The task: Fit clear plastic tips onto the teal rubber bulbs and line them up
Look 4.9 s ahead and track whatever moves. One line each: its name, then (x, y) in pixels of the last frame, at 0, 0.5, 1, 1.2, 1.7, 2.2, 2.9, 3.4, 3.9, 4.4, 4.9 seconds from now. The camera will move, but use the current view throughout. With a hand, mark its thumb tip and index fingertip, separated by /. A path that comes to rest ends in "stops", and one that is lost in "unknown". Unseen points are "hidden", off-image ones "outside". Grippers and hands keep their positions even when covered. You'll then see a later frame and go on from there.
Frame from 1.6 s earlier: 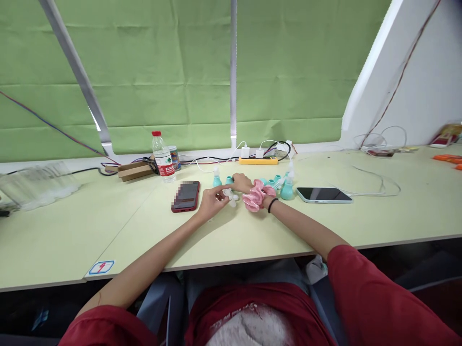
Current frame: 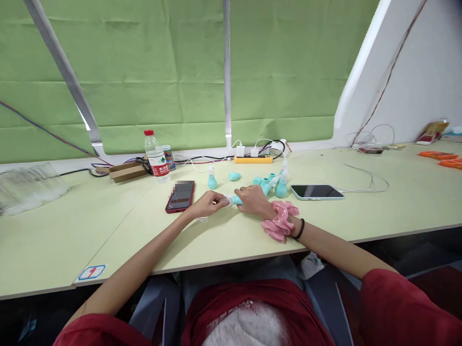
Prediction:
teal rubber bulb: (236, 200) (240, 202) (239, 197) (242, 192) (243, 192) (240, 198) (242, 205) (246, 207) (235, 182) (236, 188) (236, 188)
clear plastic tip: (228, 201) (232, 202) (230, 193) (234, 184) (236, 186) (230, 195) (228, 195) (230, 194) (233, 167) (235, 171) (236, 176)
clear plastic tip: (202, 219) (202, 219) (202, 219) (202, 219) (202, 219) (202, 219) (202, 219) (202, 219) (208, 216) (224, 200) (222, 201)
left hand: (230, 203)/(226, 211) (233, 207)/(232, 204) (225, 192)/(229, 185) (227, 198)/(226, 192) (225, 193)/(223, 192) (225, 191)/(226, 191) (224, 190)/(226, 192) (226, 190)/(229, 194) (208, 218)/(214, 211) (225, 205)/(227, 199) (224, 200)/(227, 200)
right hand: (240, 202)/(239, 198) (247, 210)/(248, 212) (233, 200)/(240, 203) (232, 194)/(240, 199) (237, 196)/(238, 200) (235, 201)/(235, 201) (229, 207)/(237, 211) (231, 196)/(240, 207) (231, 173)/(235, 175) (235, 174)/(237, 162) (228, 211)/(223, 200)

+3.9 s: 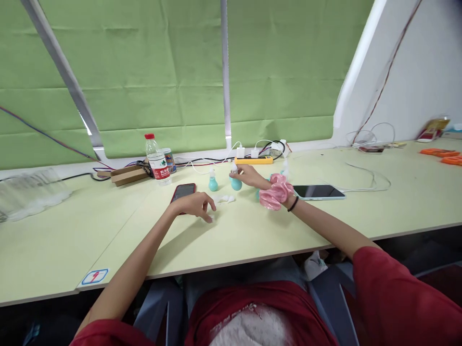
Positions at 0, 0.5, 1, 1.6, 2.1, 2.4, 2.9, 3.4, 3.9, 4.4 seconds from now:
clear plastic tip: (234, 168) (235, 173) (237, 178) stops
clear plastic tip: (209, 218) (225, 201) stops
left hand: (210, 220)/(216, 212) (227, 207)/(228, 200) (226, 202)/(229, 201) (215, 198)/(222, 198) (216, 205)/(217, 205) (214, 205)/(219, 206) (226, 206)/(228, 205) (227, 208)/(229, 206) (227, 208)/(231, 205) (226, 208)/(228, 209)
right hand: (232, 175)/(236, 177) (235, 176)/(237, 163) (229, 213)/(224, 202) (230, 210)/(227, 206) (231, 210)/(227, 207) (231, 210)/(224, 201) (231, 211)/(223, 202) (231, 210)/(225, 206) (231, 211)/(231, 211) (232, 211)/(231, 211)

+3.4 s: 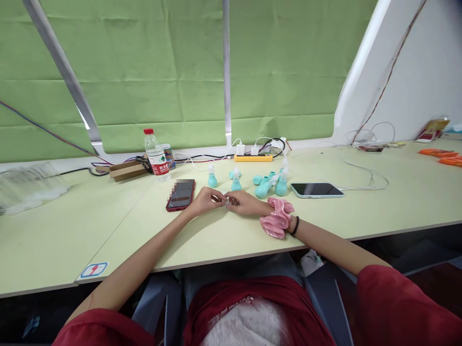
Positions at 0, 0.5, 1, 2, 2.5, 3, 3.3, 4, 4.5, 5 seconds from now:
teal rubber bulb: hidden hidden hidden hidden (267, 182) (267, 182) (267, 182) (264, 181) (246, 186) (235, 199)
clear plastic tip: (225, 200) (224, 201) (224, 200) (225, 197) (224, 196) (225, 197) (223, 196) (223, 195) (220, 190) (220, 188)
left hand: (226, 204)/(228, 203) (226, 204)/(230, 202) (225, 204)/(227, 206) (227, 198)/(229, 203) (228, 198)/(230, 200) (229, 200)/(232, 190) (229, 198)/(233, 191) (227, 198)/(229, 190) (226, 192)/(225, 186) (220, 186)/(218, 188)
right hand: (230, 207)/(223, 202) (229, 207)/(229, 207) (231, 207)/(230, 208) (228, 201)/(222, 198) (227, 201)/(222, 195) (228, 202)/(226, 200) (229, 204)/(224, 199) (252, 176)/(259, 178) (247, 184)/(244, 181) (231, 212)/(227, 191)

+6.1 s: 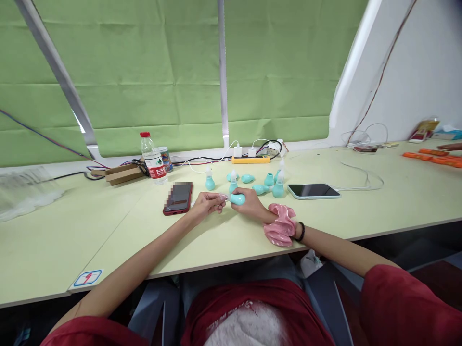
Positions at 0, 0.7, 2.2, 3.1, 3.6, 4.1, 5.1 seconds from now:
clear plastic tip: (225, 198) (226, 200) (225, 195) (225, 201) (224, 197) (224, 196) (239, 184)
left hand: (226, 199)/(228, 201) (229, 200)/(230, 205) (219, 192)/(223, 189) (221, 199)/(225, 198) (219, 195)/(223, 196) (219, 192)/(222, 196) (218, 196)/(220, 194)
right hand: (234, 203)/(232, 200) (230, 205)/(232, 205) (233, 201)/(233, 196) (233, 205)/(232, 203) (229, 202)/(232, 205) (229, 200)/(231, 207) (236, 189)/(239, 189)

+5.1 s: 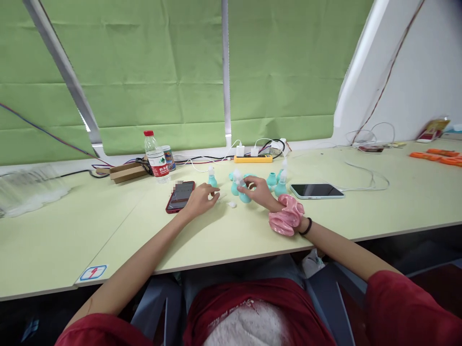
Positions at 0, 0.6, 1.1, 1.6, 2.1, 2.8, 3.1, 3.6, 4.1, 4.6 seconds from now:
clear plastic tip: (241, 183) (250, 178) stops
left hand: (220, 195)/(222, 193) (217, 202)/(218, 204) (214, 200)/(222, 194) (207, 192)/(211, 188) (216, 195)/(217, 193) (227, 207)/(229, 200) (224, 201)/(226, 196) stops
right hand: (238, 188)/(241, 187) (248, 184)/(249, 172) (246, 181)/(250, 165) (214, 199)/(214, 195) (221, 199)/(220, 196) (230, 204)/(231, 197) (232, 204)/(230, 191) (234, 203)/(231, 191) (234, 199)/(231, 191) (235, 195)/(235, 193)

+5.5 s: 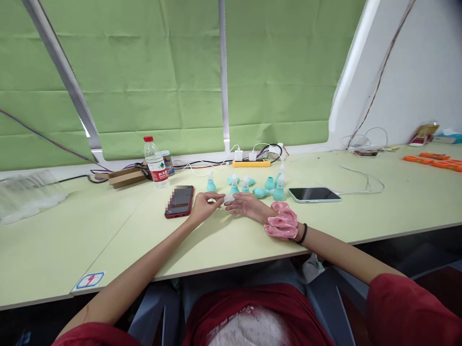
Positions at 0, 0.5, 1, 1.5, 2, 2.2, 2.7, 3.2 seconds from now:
left hand: (226, 199)/(228, 197) (229, 203)/(229, 194) (228, 202)/(228, 199) (229, 204)/(229, 194) (230, 204)/(230, 195) (230, 205)/(230, 197) (225, 199)/(228, 199) (229, 201)/(235, 205)
right hand: (234, 196)/(231, 198) (234, 197)/(232, 199) (233, 197)/(232, 198) (235, 195)/(232, 200) (235, 196)/(234, 201) (235, 196)/(234, 200) (230, 210)/(227, 195) (228, 213)/(227, 197)

